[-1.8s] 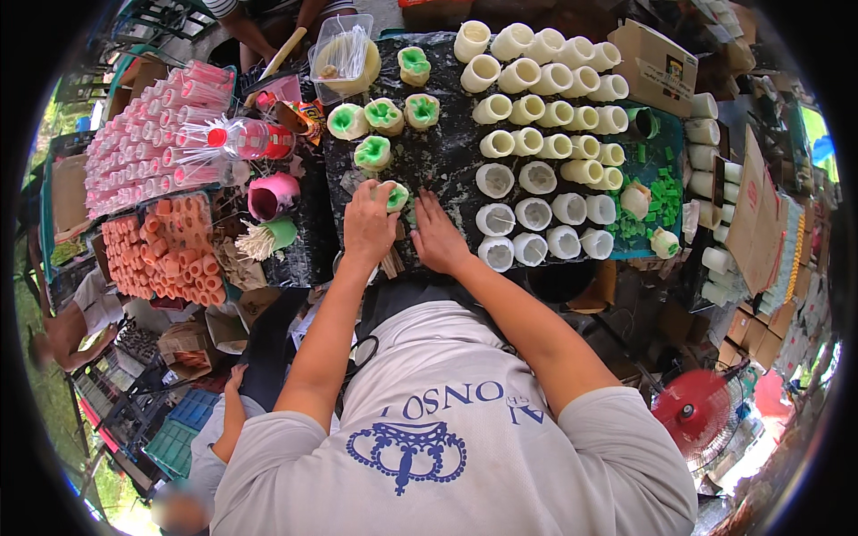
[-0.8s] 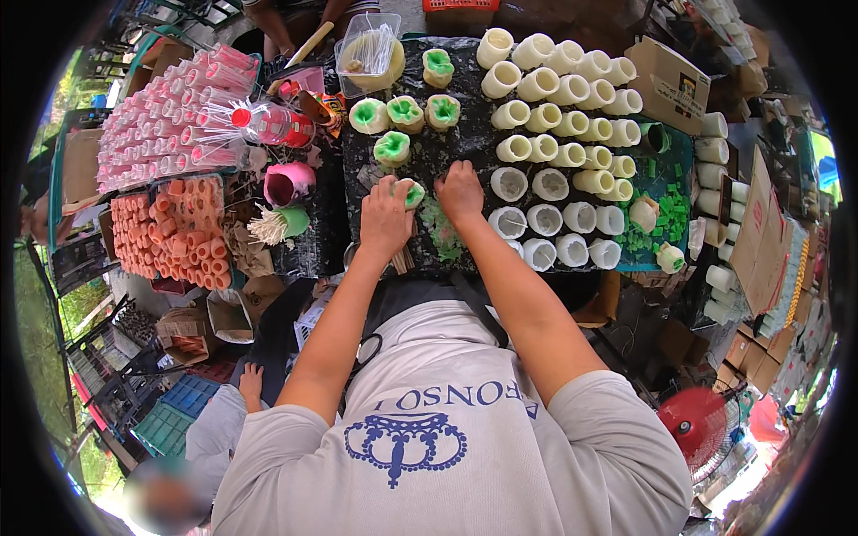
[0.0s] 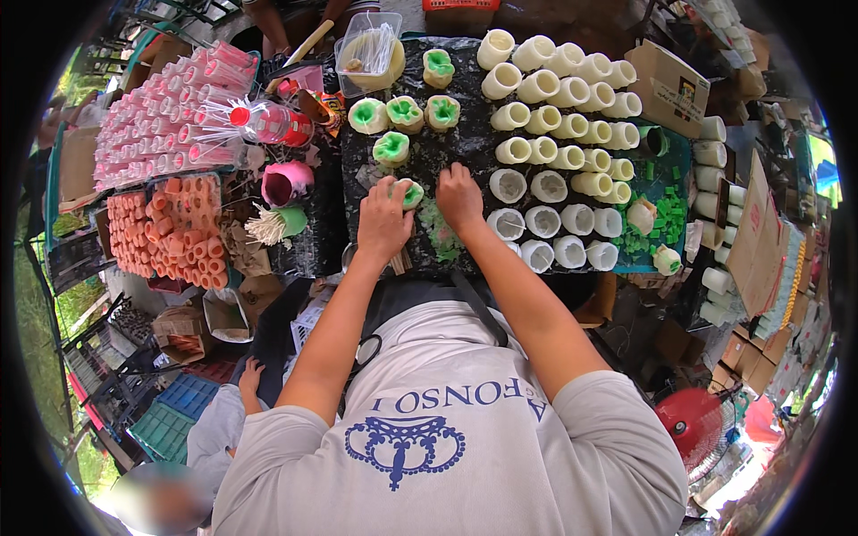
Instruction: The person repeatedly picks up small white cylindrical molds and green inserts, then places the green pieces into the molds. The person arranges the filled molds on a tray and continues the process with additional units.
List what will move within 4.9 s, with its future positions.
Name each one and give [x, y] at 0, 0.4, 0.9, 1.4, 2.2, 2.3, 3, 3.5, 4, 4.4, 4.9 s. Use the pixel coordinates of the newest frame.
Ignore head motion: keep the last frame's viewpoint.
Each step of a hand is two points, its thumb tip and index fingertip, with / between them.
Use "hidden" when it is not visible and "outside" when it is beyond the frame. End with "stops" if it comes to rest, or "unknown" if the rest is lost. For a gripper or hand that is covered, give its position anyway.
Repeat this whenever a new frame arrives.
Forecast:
right hand: [445, 185]/[447, 180] [440, 209]/[439, 195] [438, 197]/[436, 170] [437, 173]/[442, 161] [445, 193]/[444, 180] [442, 202]/[442, 190] [446, 185]/[452, 173] [445, 184]/[450, 177] [453, 199]/[451, 190] [448, 169]/[484, 158] [423, 223]/[449, 194]

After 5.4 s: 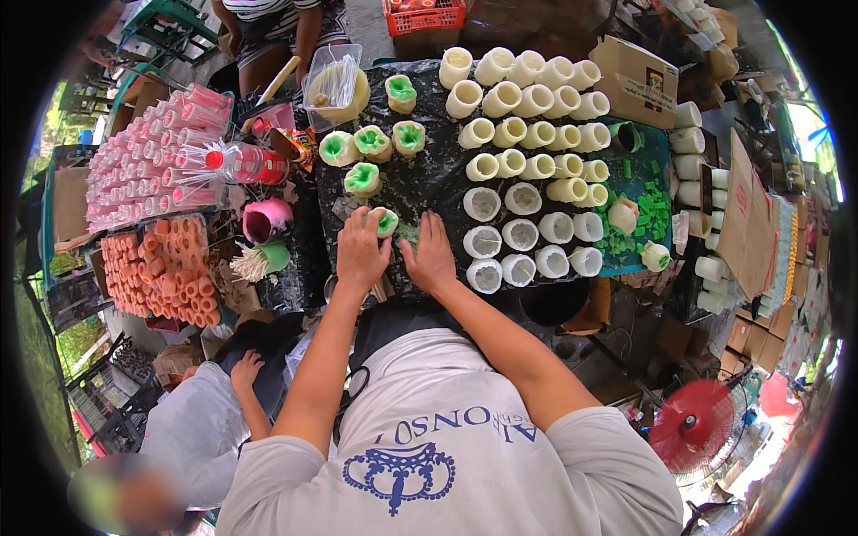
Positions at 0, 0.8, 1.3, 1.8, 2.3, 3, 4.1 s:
cream mold with green insert: [383, 222] [378, 222] [361, 226] [368, 196] [359, 211] [354, 217] [377, 205]
left hand: [388, 240]/[382, 211] [385, 239]/[373, 209] [369, 243]/[352, 210] [374, 214]/[359, 179] [368, 227]/[349, 194] [364, 234]/[343, 203] [385, 223]/[368, 189]
right hand: [402, 246]/[423, 215] [404, 241]/[399, 207] [384, 255]/[387, 212] [397, 221]/[415, 183] [390, 229]/[402, 213] [408, 211]/[423, 184] [418, 208]/[426, 202]

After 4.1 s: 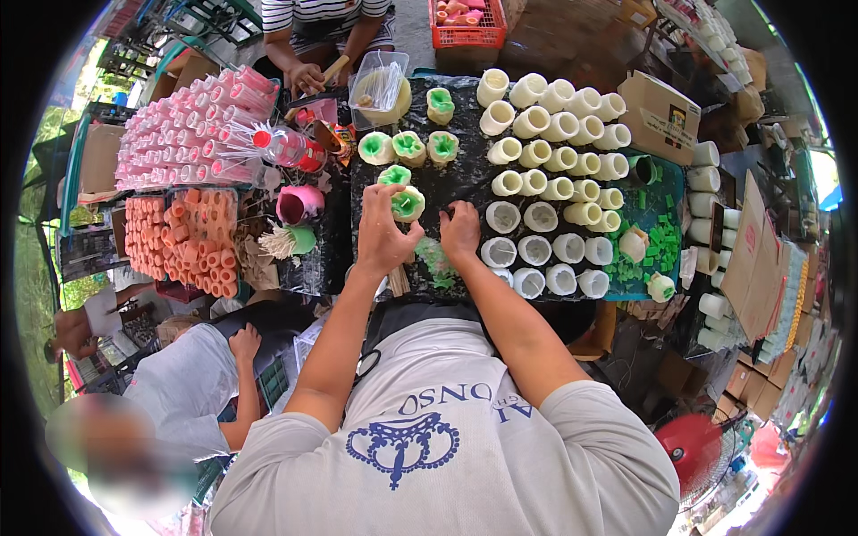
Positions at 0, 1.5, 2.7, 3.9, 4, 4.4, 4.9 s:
cream mold with green insert: [406, 204] [412, 200] [470, 183] [397, 224] stops
left hand: [412, 221]/[400, 188] [419, 220]/[407, 184] [466, 200]/[469, 168] [395, 239]/[393, 209] [419, 231]/[409, 205] [448, 214]/[460, 211] [427, 215]/[446, 205]
right hand: [442, 213]/[450, 210] [435, 256]/[441, 238] [431, 270]/[439, 268] [439, 249]/[433, 223] [440, 232]/[437, 215] [471, 211]/[451, 203] [448, 253]/[434, 210]

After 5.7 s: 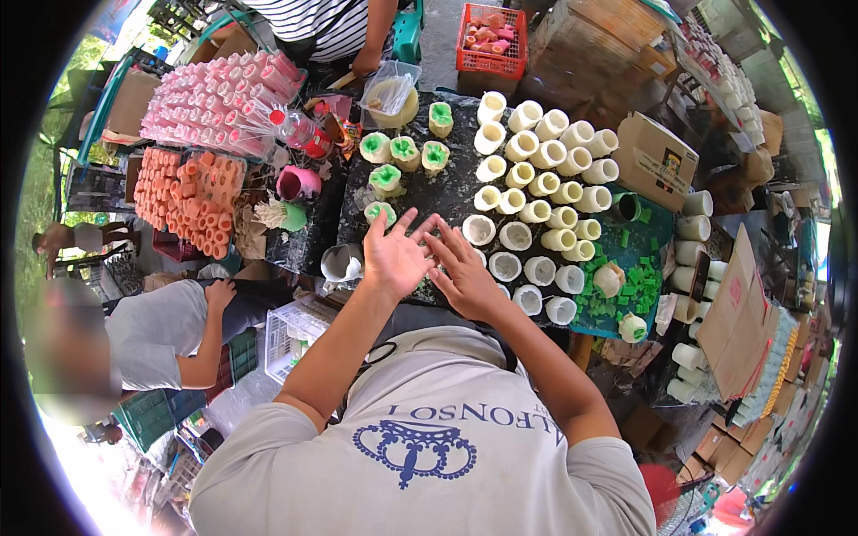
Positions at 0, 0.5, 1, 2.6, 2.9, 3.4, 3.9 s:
orange snack bag: [343, 138] [343, 138] [346, 131] [447, 243] [450, 239] [460, 248] [456, 251]
left hand: [388, 211]/[423, 214] [350, 199]/[340, 192] [353, 142]/[344, 149] [417, 202]/[451, 209] [421, 204]/[453, 209] [429, 205]/[459, 218] [422, 206]/[450, 217]
right hand: [426, 275]/[423, 237] [472, 289]/[474, 270] [505, 293]/[504, 280] [470, 264]/[470, 259] [476, 258]/[479, 258] [549, 510]/[575, 524] [557, 507]/[589, 499]

